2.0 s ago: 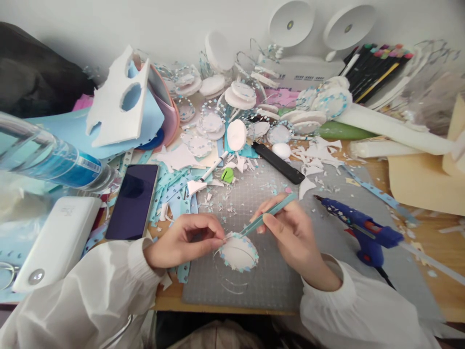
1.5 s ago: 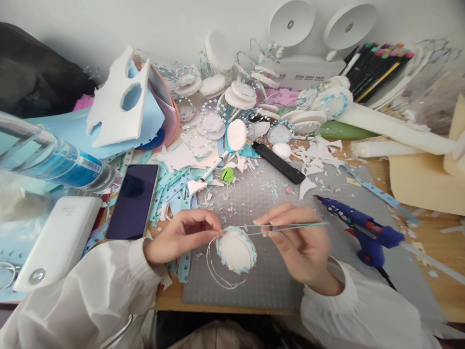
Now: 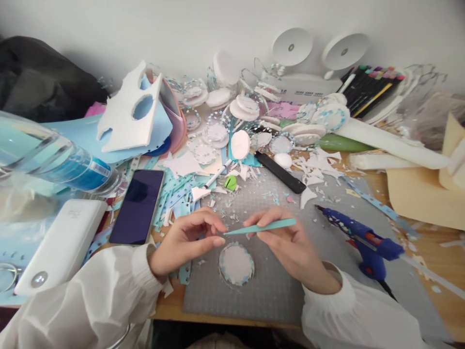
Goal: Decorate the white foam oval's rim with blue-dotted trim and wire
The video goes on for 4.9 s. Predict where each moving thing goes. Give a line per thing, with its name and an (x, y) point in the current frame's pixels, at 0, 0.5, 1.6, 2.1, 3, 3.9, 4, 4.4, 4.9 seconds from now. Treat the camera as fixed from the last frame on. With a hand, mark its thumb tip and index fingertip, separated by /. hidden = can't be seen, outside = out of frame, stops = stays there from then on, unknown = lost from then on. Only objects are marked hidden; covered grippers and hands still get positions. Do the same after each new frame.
teal tweezers: (260, 228) (258, 232) (285, 200) (245, 212) (253, 208) (244, 214) (245, 213) (245, 213) (245, 219)
left hand: (224, 239)/(226, 234) (225, 239)/(217, 246) (210, 214)/(202, 213) (181, 196)/(182, 225) (191, 205)/(192, 225) (193, 205)/(194, 225) stops
right hand: (260, 233)/(262, 229) (255, 237)/(257, 235) (281, 199)/(281, 198) (239, 212)/(237, 214) (245, 210)/(241, 211) (239, 213)/(237, 215) (240, 212)/(239, 215) (240, 213)/(240, 214) (240, 217)/(234, 222)

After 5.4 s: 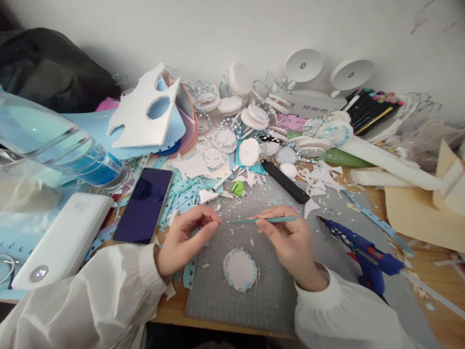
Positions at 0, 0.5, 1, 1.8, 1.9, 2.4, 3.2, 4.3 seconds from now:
teal tweezers: (264, 220) (263, 221) (238, 255) (260, 225) (260, 223) (254, 228) (269, 236) (281, 222)
left hand: (216, 222)/(218, 227) (222, 226)/(224, 232) (190, 196)/(197, 206) (207, 215)/(216, 220) (214, 223)/(221, 225) (223, 242)/(230, 236) (230, 244)/(232, 242) (224, 228)/(228, 229)
right hand: (258, 220)/(258, 221) (261, 221)/(263, 222) (224, 257)/(223, 261) (255, 224)/(257, 226) (260, 221)/(262, 223) (255, 223)/(259, 225) (264, 237)/(270, 235) (277, 221)/(280, 220)

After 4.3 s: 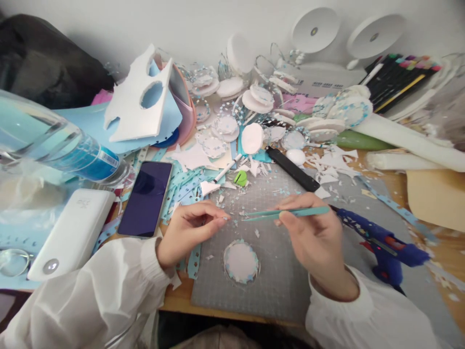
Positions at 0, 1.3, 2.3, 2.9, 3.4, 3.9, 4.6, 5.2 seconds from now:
white foam oval with blue-dotted trim and wire: (241, 262) (241, 262) (255, 264) (247, 244) (241, 237) (240, 229) (241, 243) (240, 251)
teal tweezers: (287, 213) (300, 199) (305, 204) (311, 213) (333, 189) (317, 193) (315, 191) (313, 193)
left hand: (226, 220)/(229, 221) (211, 205)/(209, 219) (249, 282)/(261, 248) (236, 267)/(250, 231) (236, 262)/(245, 220) (229, 248)/(238, 211) (232, 264)/(246, 223) (226, 269)/(243, 230)
right hand: (283, 213)/(286, 211) (297, 198)/(301, 198) (314, 199)/(309, 204) (324, 203)/(312, 208) (322, 185)/(328, 185) (306, 190)/(305, 192) (304, 188)/(302, 189) (298, 190)/(296, 188)

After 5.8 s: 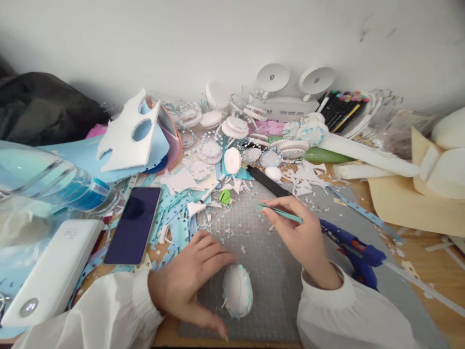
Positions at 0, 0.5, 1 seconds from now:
teal tweezers: (280, 212) (283, 215) (283, 244)
left hand: (231, 343)/(243, 263) (182, 236)/(195, 229) (187, 212)/(194, 198)
right hand: (266, 209)/(268, 209) (275, 215)/(268, 211) (281, 252)/(269, 240)

